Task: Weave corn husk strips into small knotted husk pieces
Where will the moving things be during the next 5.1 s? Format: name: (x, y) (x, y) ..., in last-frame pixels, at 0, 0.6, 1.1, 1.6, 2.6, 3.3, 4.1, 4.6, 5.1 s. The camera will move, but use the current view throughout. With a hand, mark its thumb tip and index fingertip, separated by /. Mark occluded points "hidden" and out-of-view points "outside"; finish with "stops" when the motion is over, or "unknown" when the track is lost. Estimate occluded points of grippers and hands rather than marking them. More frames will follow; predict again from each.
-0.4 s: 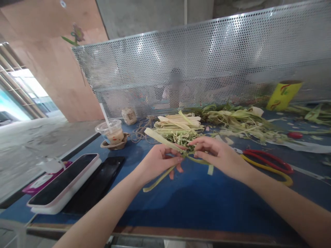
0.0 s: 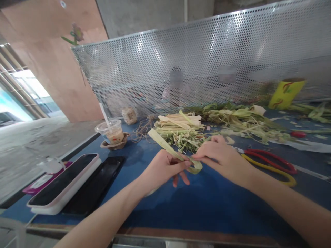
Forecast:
knotted green corn husk strips: (190, 161) (184, 154) (189, 158) (187, 150) (187, 153) (190, 157) (194, 154) (192, 153) (185, 157)
left hand: (192, 163)/(192, 170) (185, 148)/(193, 156) (190, 156)/(187, 162) (190, 155)/(191, 144) (185, 144)/(189, 144) (189, 156)/(174, 135) (193, 156)/(186, 153) (190, 153)/(193, 153) (190, 158)/(189, 156)
right hand: (198, 157)/(196, 161) (197, 159)/(196, 154) (198, 160)/(198, 170) (194, 160)/(202, 166) (200, 154)/(201, 163) (190, 160)/(193, 164) (194, 151)/(197, 148) (199, 157)/(205, 161) (196, 172)/(182, 176)

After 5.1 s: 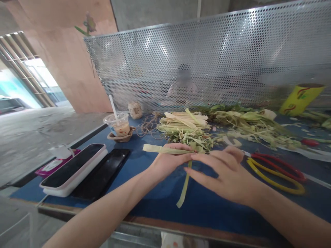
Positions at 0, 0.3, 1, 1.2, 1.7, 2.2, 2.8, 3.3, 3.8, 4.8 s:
knotted green corn husk strips: (192, 154) (193, 150) (198, 153) (196, 150) (197, 159) (198, 160) (199, 158) (193, 166) (199, 160) (206, 171)
left hand: (198, 155)/(195, 153) (196, 154)/(194, 151) (196, 156)/(195, 150) (194, 151)/(190, 146) (197, 160)/(194, 155) (202, 169)/(205, 167) (203, 161)/(204, 167) (203, 170)/(196, 175) (204, 160)/(204, 168) (207, 169)/(201, 181)
right hand: (202, 169)/(188, 171) (201, 162)/(193, 163) (201, 151)/(201, 153) (205, 152)/(209, 150) (206, 169)/(197, 171) (200, 158)/(204, 157) (202, 156)/(207, 158) (204, 167)/(190, 167) (207, 161)/(196, 163) (218, 155)/(199, 156)

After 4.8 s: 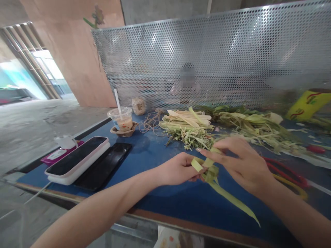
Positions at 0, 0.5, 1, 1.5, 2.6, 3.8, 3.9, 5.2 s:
knotted green corn husk strips: (208, 170) (203, 165) (202, 162) (202, 166) (195, 160) (194, 147) (195, 147) (199, 148)
left hand: (209, 168)/(202, 179) (206, 157)/(195, 173) (202, 155)/(190, 169) (202, 160)/(196, 172) (197, 150)/(187, 163) (201, 150)/(201, 150) (200, 148)/(200, 150) (197, 148)/(203, 158)
right hand: (222, 154)/(202, 154) (217, 164)/(202, 157) (213, 160)/(209, 162) (209, 164)/(208, 168) (204, 169)/(196, 165) (215, 191)/(201, 183) (218, 197)/(200, 187) (198, 156)/(201, 149)

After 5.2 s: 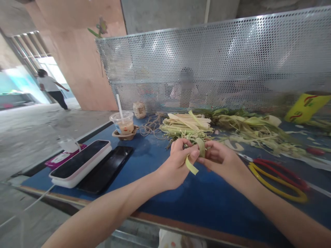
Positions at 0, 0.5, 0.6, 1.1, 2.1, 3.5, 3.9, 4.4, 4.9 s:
knotted green corn husk strips: (198, 151) (201, 155) (199, 154) (202, 150) (196, 151) (200, 153) (199, 154) (206, 163) (200, 159)
left hand: (196, 150)/(202, 160) (199, 153)/(204, 164) (196, 148)/(203, 159) (202, 163)/(193, 143) (207, 164)/(203, 155) (197, 146)/(200, 137) (201, 150)/(203, 151) (210, 163)/(206, 169) (198, 151)/(193, 144)
right hand: (197, 159)/(200, 152) (194, 166)/(196, 164) (195, 164)/(197, 165) (202, 157)/(199, 152) (205, 157)/(207, 143) (197, 159)/(199, 167) (201, 153)/(200, 161) (210, 147)/(212, 152) (201, 159)/(195, 154)

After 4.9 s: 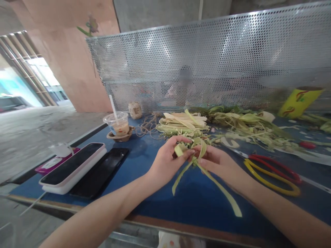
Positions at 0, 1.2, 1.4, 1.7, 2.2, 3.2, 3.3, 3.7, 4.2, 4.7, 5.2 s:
knotted green corn husk strips: (195, 158) (191, 152) (194, 150) (198, 154) (197, 151) (196, 151) (195, 152) (194, 152) (197, 157) (195, 155) (193, 151)
left hand: (193, 151)/(189, 143) (185, 146)/(183, 137) (195, 158)/(186, 136) (200, 167)/(189, 142) (200, 162)/(182, 143) (198, 155)/(197, 157) (199, 157)/(196, 160) (197, 155)/(193, 158) (203, 163)/(198, 166) (200, 158)/(194, 158) (195, 154)/(195, 153)
right hand: (196, 159)/(191, 154) (193, 156)/(198, 168) (196, 153)/(197, 156) (197, 149)/(199, 153) (203, 144)/(199, 149) (199, 162)/(196, 147) (200, 161)/(196, 147) (201, 161)/(195, 142) (199, 154)/(200, 157) (199, 160)/(199, 159) (201, 161)/(201, 169)

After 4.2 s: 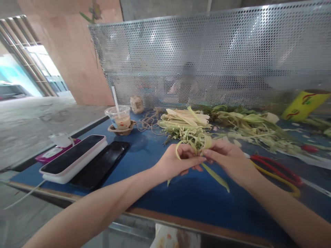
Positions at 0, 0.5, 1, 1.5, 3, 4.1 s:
knotted green corn husk strips: (200, 154) (197, 152) (196, 148) (196, 150) (202, 145) (195, 136)
left hand: (206, 160)/(200, 163) (203, 156)/(197, 155) (198, 151)/(197, 150) (201, 161)/(196, 136) (186, 126)/(185, 134) (199, 138)/(197, 143)
right hand: (202, 151)/(203, 155) (202, 157)/(201, 156) (203, 158)/(203, 167) (198, 164)/(195, 162) (203, 146)/(202, 148) (202, 143)/(204, 121)

